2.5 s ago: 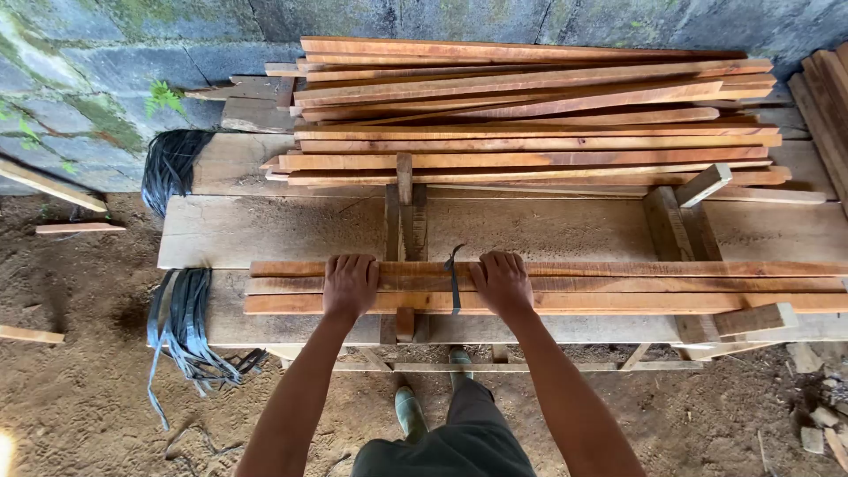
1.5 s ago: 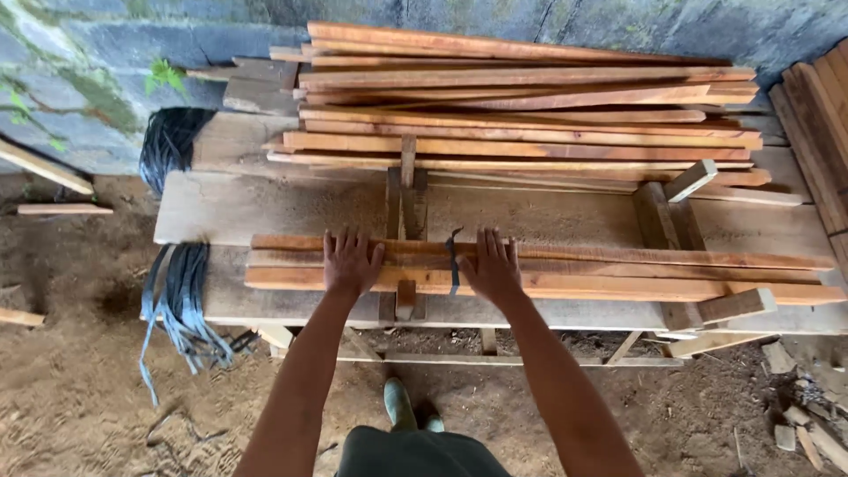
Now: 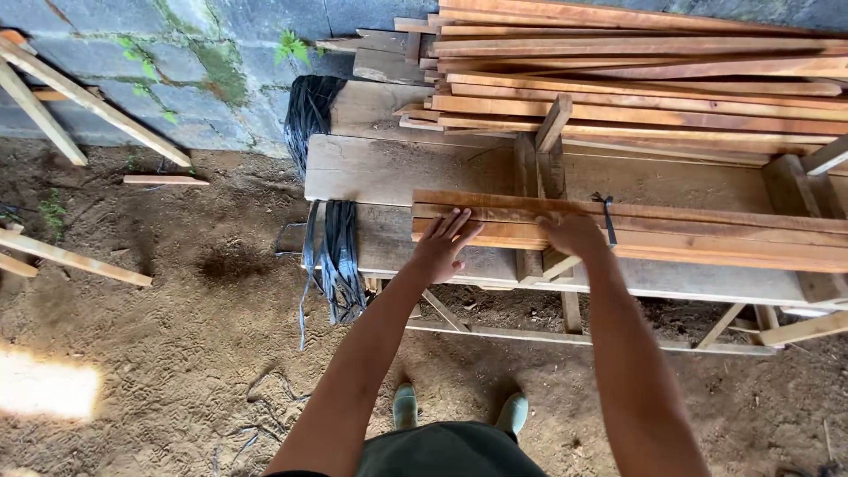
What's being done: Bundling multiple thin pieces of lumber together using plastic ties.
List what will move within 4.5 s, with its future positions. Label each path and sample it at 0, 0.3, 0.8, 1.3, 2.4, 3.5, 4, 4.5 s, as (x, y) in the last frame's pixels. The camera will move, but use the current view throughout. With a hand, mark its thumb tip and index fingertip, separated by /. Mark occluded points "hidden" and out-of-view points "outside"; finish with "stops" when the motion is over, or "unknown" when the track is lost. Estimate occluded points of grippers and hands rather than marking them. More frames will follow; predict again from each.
black plastic tie: hidden hidden hidden (316, 228) (643, 207) (661, 140) (661, 116) (744, 112)
left hand: (462, 265)/(482, 225) (427, 236)/(432, 230) (353, 243)/(343, 245) (340, 229)/(337, 231) (631, 240)/(620, 234) (631, 126)/(637, 126) (584, 99)/(592, 99) (710, 95)/(712, 100)
right hand: (534, 231)/(560, 244) (553, 221)/(567, 232) (555, 222)/(569, 232) (553, 221)/(564, 231) (651, 209)/(634, 214) (788, 188)/(781, 196) (814, 152)/(807, 161) outside

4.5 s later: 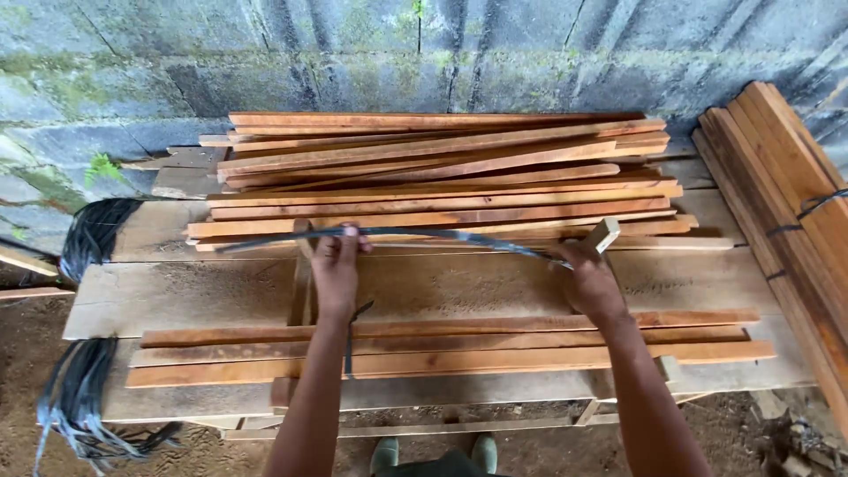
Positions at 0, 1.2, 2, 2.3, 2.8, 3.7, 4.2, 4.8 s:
bundle of thin lumber strips: (450, 348) (450, 348) (442, 349) (442, 344) (447, 342) (446, 339) (446, 339) (435, 336)
black plastic tie: (411, 232) (525, 266) (585, 283) (584, 274) (587, 273) (603, 278) (590, 275) (549, 358)
left hand: (347, 226)/(353, 229) (462, 260)/(470, 263) (510, 371)/(506, 310) (511, 370)/(504, 312) (522, 363)/(525, 332) (534, 371)/(529, 357) (526, 390)/(539, 378) (533, 397)/(551, 386)
right hand: (554, 266)/(549, 251) (545, 271)/(541, 271) (538, 284)/(542, 291) (538, 295)/(540, 299) (538, 295)/(535, 296) (546, 310)/(557, 316) (542, 294)/(552, 301) (552, 312)/(560, 303)

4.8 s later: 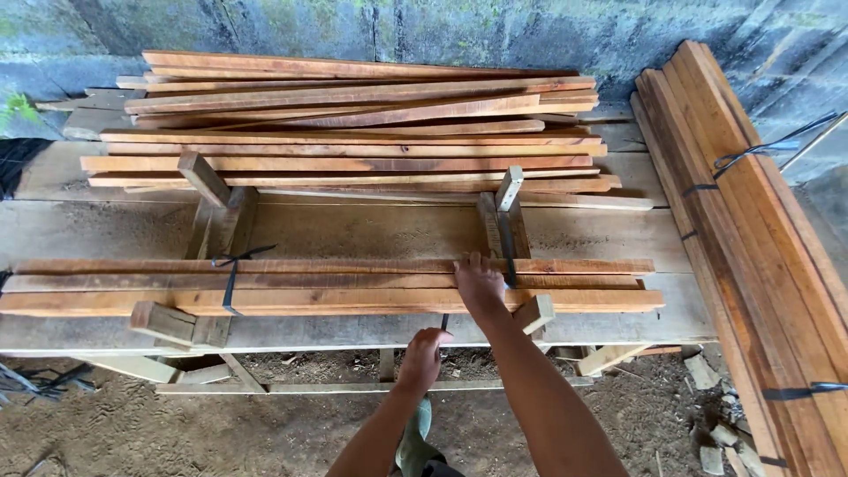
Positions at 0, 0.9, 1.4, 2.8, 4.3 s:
black plastic tie: (450, 313) (456, 312) (456, 284) (461, 280) (464, 267)
left hand: (431, 349)/(450, 339) (447, 355)/(461, 351) (454, 273)/(465, 271) (456, 252)/(462, 248) (463, 215)/(470, 216)
right hand: (458, 269)/(469, 261) (449, 285)/(449, 283) (462, 252)/(450, 244) (474, 241)/(463, 237) (465, 247)/(459, 248)

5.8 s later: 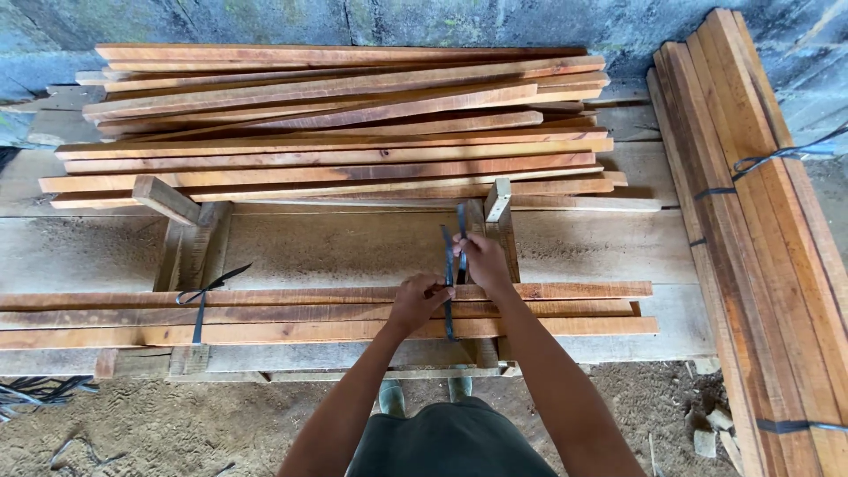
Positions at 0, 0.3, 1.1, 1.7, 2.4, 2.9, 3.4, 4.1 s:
left hand: (450, 288)/(442, 280) (457, 281)/(455, 277) (450, 271)/(449, 279) (452, 271)/(457, 275) (447, 278)/(448, 291) (448, 269)/(458, 283) (439, 260)/(445, 269) (430, 258)/(435, 264)
right hand: (461, 241)/(457, 240) (463, 253)/(453, 257) (448, 263)/(444, 264) (438, 258)/(443, 280) (444, 265)/(459, 279) (443, 262)/(458, 278) (450, 262)/(452, 271) (474, 253)/(474, 253)

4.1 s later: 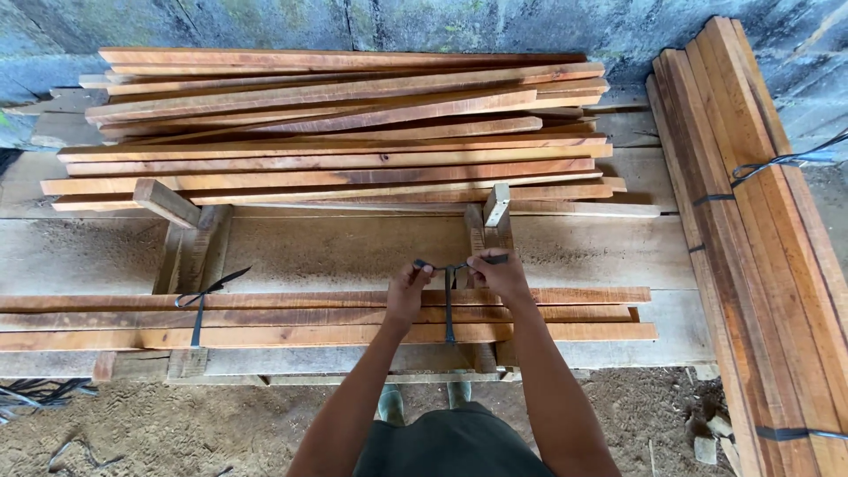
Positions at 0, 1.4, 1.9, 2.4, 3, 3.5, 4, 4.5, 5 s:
black plastic tie: (448, 291) (453, 300) (448, 297) (452, 295) (449, 300) (448, 303) stops
left hand: (427, 266)/(433, 272) (442, 284)/(437, 298) (439, 254)/(442, 258) (446, 256)/(456, 266) (441, 284)/(452, 297) (445, 307)/(452, 319) (449, 305)/(452, 314) (436, 293)/(445, 308) (452, 301)/(453, 305)
right hand: (471, 261)/(471, 261) (475, 255)/(475, 262) (449, 278)/(467, 287) (460, 247)/(459, 258) (455, 234)/(455, 243) (434, 243)/(441, 258) (429, 246)/(434, 262) (440, 240)/(444, 255) (423, 252)/(427, 266)

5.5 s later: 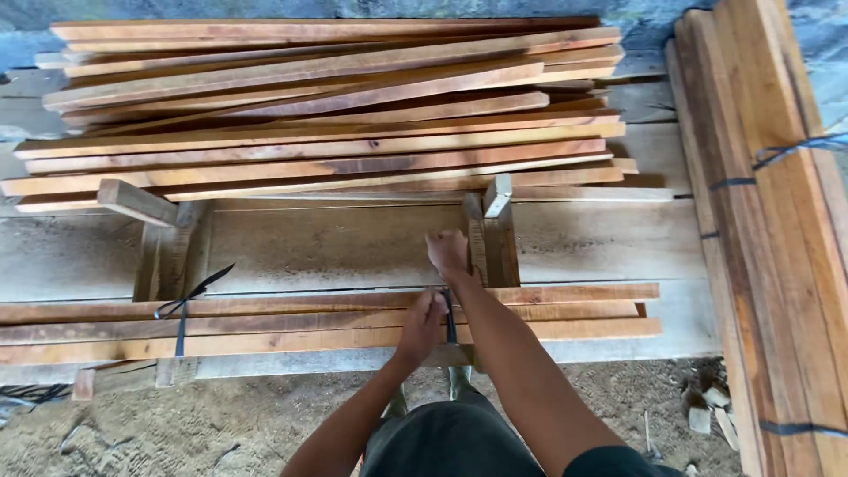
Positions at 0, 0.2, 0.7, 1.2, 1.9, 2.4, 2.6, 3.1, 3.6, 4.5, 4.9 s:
black plastic tie: (448, 307) (451, 310) (450, 309) (448, 313) (448, 313) (446, 313) (445, 313) (447, 311) (451, 310) (449, 283) (445, 283)
left hand: (437, 295)/(444, 309) (436, 274)/(440, 291) (438, 295)/(445, 311) (438, 290)/(447, 306) (432, 298)/(440, 312) (431, 287)/(440, 301) (430, 277)/(438, 288) (429, 291)/(441, 301) (441, 287)/(450, 299) (438, 246)/(446, 256) (432, 251)/(441, 256)
right hand: (432, 236)/(436, 252) (442, 235)/(448, 251) (437, 240)/(444, 254) (429, 245)/(433, 262) (434, 243)/(438, 257) (423, 245)/(429, 258) (435, 236)/(436, 253) (428, 243)/(435, 258) (424, 248)/(430, 263) (451, 302)/(451, 294) (450, 305)/(449, 287)

